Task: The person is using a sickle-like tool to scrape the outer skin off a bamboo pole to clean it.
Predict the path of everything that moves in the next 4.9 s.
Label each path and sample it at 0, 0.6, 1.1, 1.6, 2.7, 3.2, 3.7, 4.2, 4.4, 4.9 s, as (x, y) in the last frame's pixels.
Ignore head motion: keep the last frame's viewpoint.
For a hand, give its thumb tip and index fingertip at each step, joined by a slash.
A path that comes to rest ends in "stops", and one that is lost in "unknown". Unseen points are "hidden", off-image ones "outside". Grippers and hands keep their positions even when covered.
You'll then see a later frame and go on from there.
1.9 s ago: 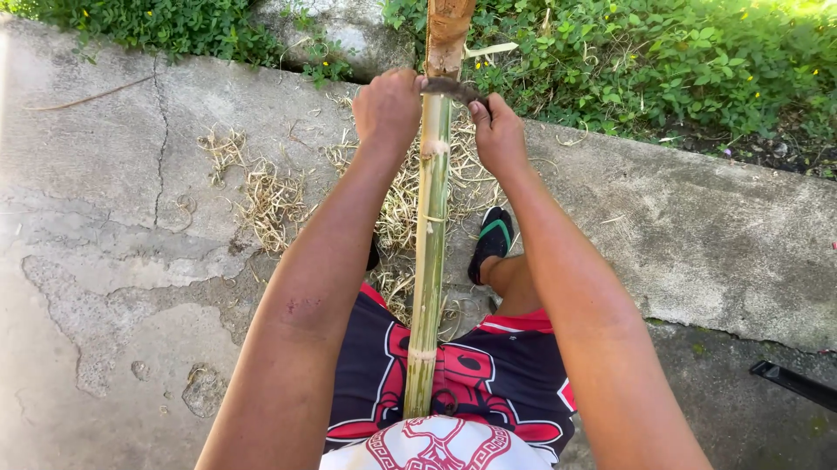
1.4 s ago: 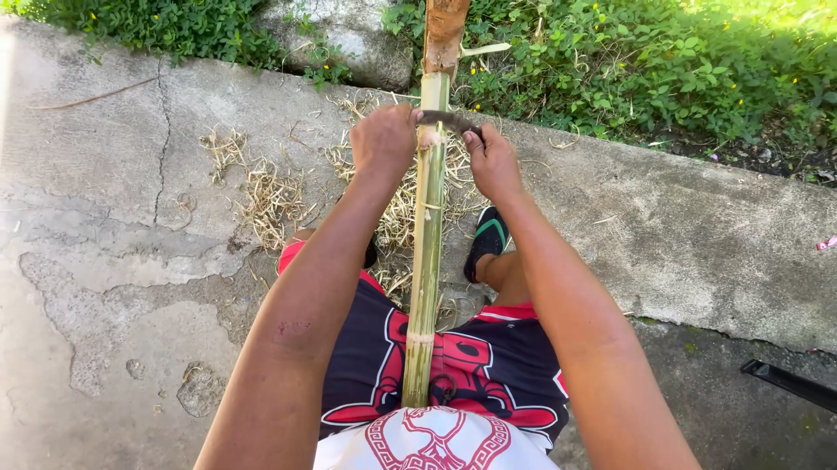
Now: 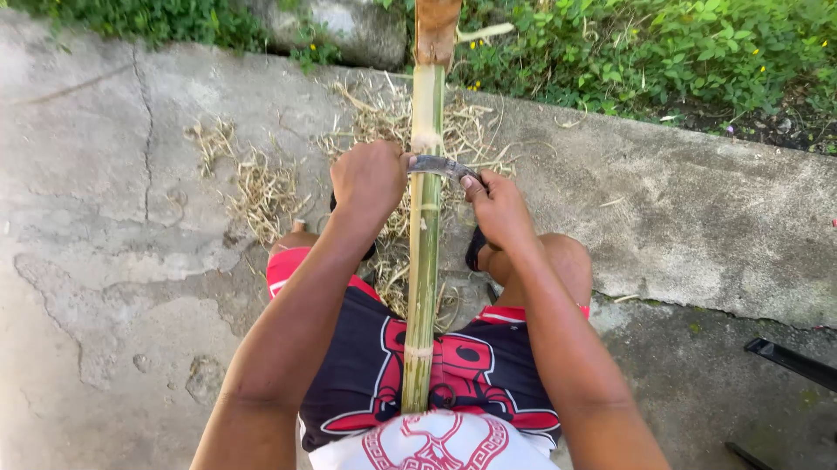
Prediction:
curved dark metal sickle: (451, 168) (452, 144) (449, 150) (450, 232) (448, 159) (444, 232) (440, 176) (443, 147) (441, 158) (440, 214)
left hand: (415, 159)/(395, 176) (411, 132)/(400, 145) (412, 137)/(402, 148) (405, 228)/(395, 238) (405, 152)/(401, 152) (400, 230)/(395, 230) (400, 171)/(398, 169) (401, 141)/(403, 138) (402, 152)/(405, 149) (400, 210)/(401, 205)
right hand: (465, 179)/(473, 197) (464, 155)/(475, 167) (464, 161)/(476, 174) (460, 241)/(473, 249) (461, 168)/(478, 178) (459, 238)/(473, 249) (458, 189)/(466, 202) (450, 156)/(469, 165) (450, 168)/(468, 177) (450, 221)/(469, 233)

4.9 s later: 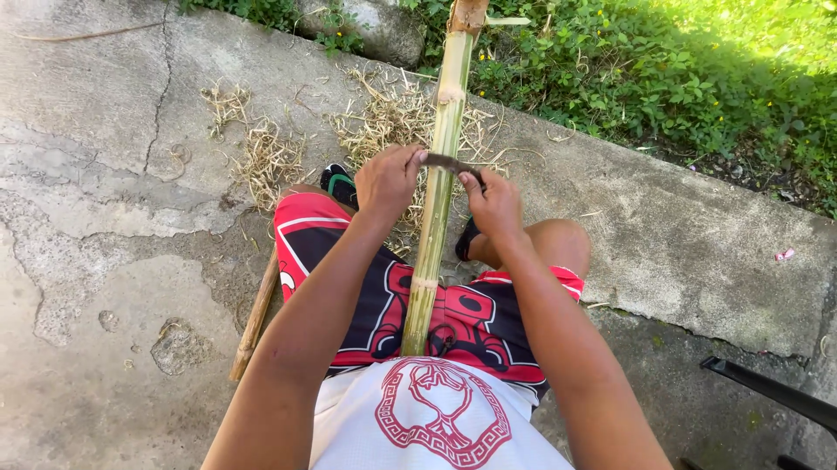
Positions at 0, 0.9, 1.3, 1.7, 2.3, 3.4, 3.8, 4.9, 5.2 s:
curved dark metal sickle: (455, 166) (462, 104) (459, 135) (448, 204) (456, 102) (449, 154) (442, 205) (441, 203) (457, 146)
left hand: (422, 152)/(421, 152) (426, 91)/(426, 91) (422, 122)/(425, 126) (411, 197)/(408, 206) (419, 91)/(423, 92) (414, 146)/(418, 146) (405, 199)/(403, 207) (405, 198)/(407, 204) (420, 135)/(421, 146)
right hand: (462, 174)/(476, 191) (468, 111)/(480, 126) (465, 143)/(480, 159) (458, 207)/(469, 218) (463, 109)/(476, 128) (454, 162)/(470, 176) (450, 212)/(464, 223) (446, 210)/(465, 220) (465, 154)/(477, 171)

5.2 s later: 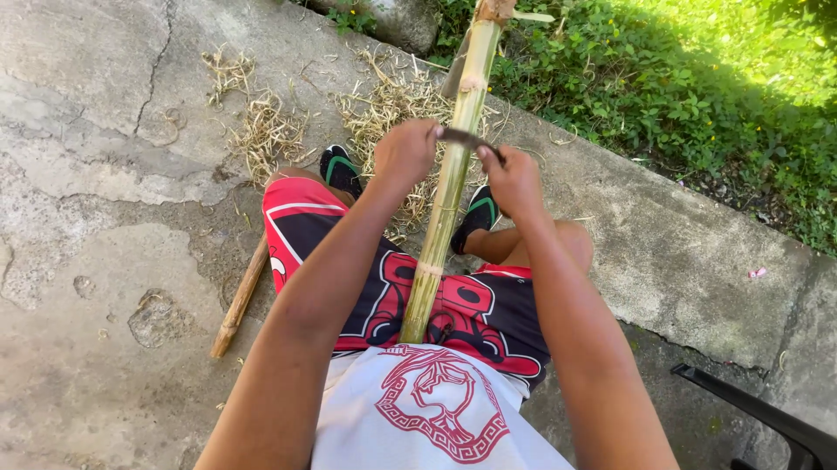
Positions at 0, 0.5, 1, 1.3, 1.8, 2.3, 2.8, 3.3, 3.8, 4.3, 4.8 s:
curved dark metal sickle: (473, 141) (463, 158) (452, 231) (467, 161) (465, 176) (452, 234) (464, 179) (459, 227) (488, 94) (488, 91) (482, 117)
left hand: (437, 126)/(436, 137) (431, 144)/(428, 145) (420, 224)/(413, 230) (433, 152)/(428, 160) (432, 163)/(430, 162) (419, 225)/(410, 234) (430, 168)/(432, 162) (424, 221)/(417, 228) (461, 70)/(451, 76) (463, 65)/(446, 78) (454, 96)/(440, 111)
right hand: (481, 150)/(489, 168) (470, 167)/(481, 181) (467, 235)/(477, 248) (476, 173)/(487, 190) (472, 186)/(486, 198) (464, 243)/(476, 255) (472, 189)/(485, 202) (470, 235)/(481, 247) (498, 102)/(498, 124) (493, 99)/(489, 121) (488, 127)/(488, 147)

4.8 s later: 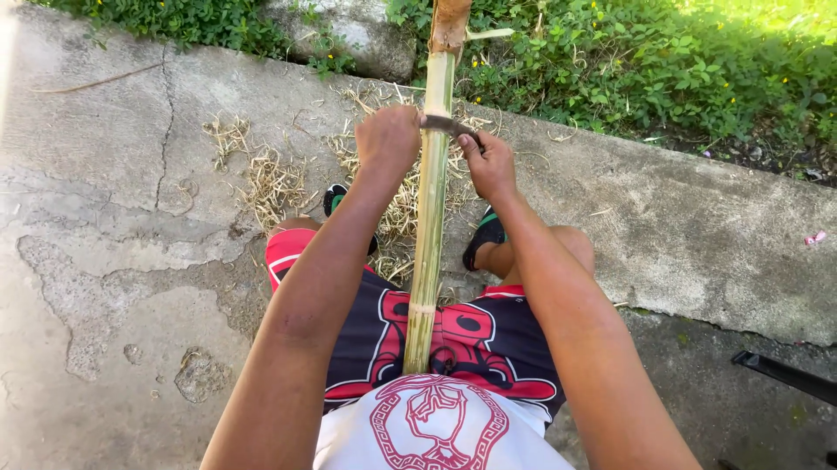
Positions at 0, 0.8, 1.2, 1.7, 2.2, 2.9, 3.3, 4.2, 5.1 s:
curved dark metal sickle: (454, 128) (445, 229) (451, 220) (452, 184) (447, 130) (447, 128) (449, 123) (448, 142) (446, 148)
left hand: (420, 115)/(410, 131) (411, 223)/(401, 230) (417, 276)/(403, 244) (450, 275)/(442, 265) (411, 116)/(399, 96) (412, 115)/(411, 125) (415, 109)/(413, 121) (417, 129)/(407, 154) (415, 134)/(405, 145)
right hand: (462, 136)/(468, 154) (452, 234)/(454, 239) (468, 241)/(465, 258) (472, 200)/(467, 219) (455, 135)/(464, 150) (454, 133)/(471, 148) (457, 129)/(468, 144) (454, 147)/(462, 163) (453, 154)/(469, 168)

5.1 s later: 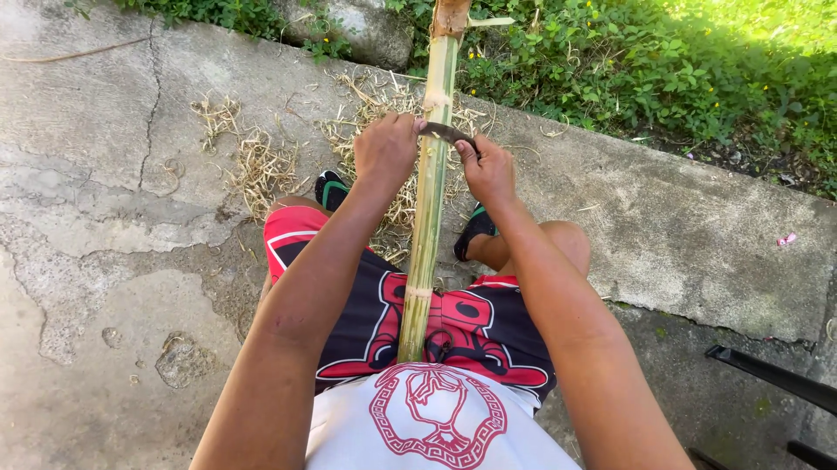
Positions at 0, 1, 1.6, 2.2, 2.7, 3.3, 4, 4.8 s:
curved dark metal sickle: (451, 134) (441, 251) (448, 145) (450, 211) (443, 220) (446, 171) (434, 250) (440, 236)
left hand: (421, 119)/(409, 130) (402, 246)/(397, 251) (409, 138)/(409, 133) (413, 201)/(409, 203) (398, 217)/(403, 210) (407, 166)/(411, 155) (391, 251)/(389, 257) (406, 227)/(402, 230)
right hand: (458, 141)/(473, 156) (450, 255)/(463, 263) (456, 152)/(469, 164) (457, 219)/(474, 230) (451, 226)/(465, 235) (452, 180)/(470, 193) (441, 257)/(459, 264) (448, 242)/(465, 253)

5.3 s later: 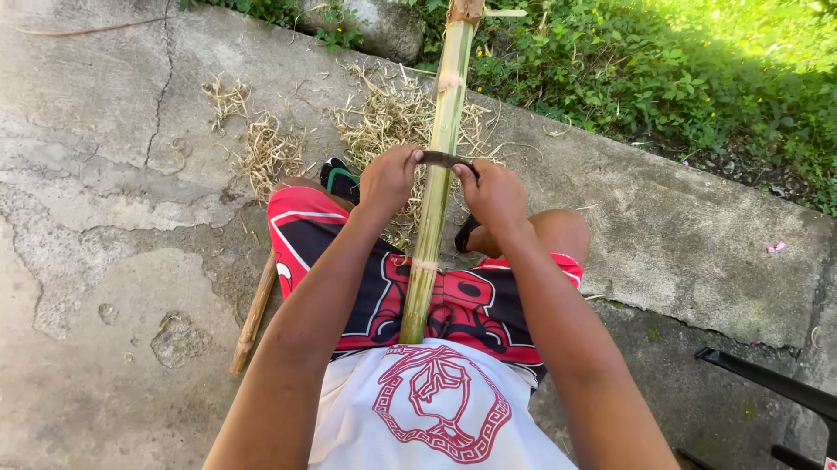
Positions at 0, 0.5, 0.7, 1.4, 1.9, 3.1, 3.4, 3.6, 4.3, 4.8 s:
curved dark metal sickle: (449, 161) (448, 231) (450, 220) (447, 206) (451, 190) (470, 132) (465, 150) (465, 156) (457, 226) (456, 170)
left hand: (417, 152)/(420, 151) (417, 223)/(415, 229) (418, 214)/(417, 219) (414, 197)/(417, 195) (421, 179)/(420, 178) (452, 113)/(439, 113) (443, 132)/(431, 135) (443, 140)/(435, 138) (429, 218)/(421, 222) (426, 159)/(419, 157)
right hand: (455, 167)/(475, 180) (456, 237)/(475, 249) (460, 223)/(476, 236) (451, 212)/(471, 225) (458, 197)/(471, 213) (473, 139)/(474, 154) (468, 157)/(471, 168) (468, 164)/(473, 177) (461, 237)/(465, 244) (460, 178)/(464, 191)

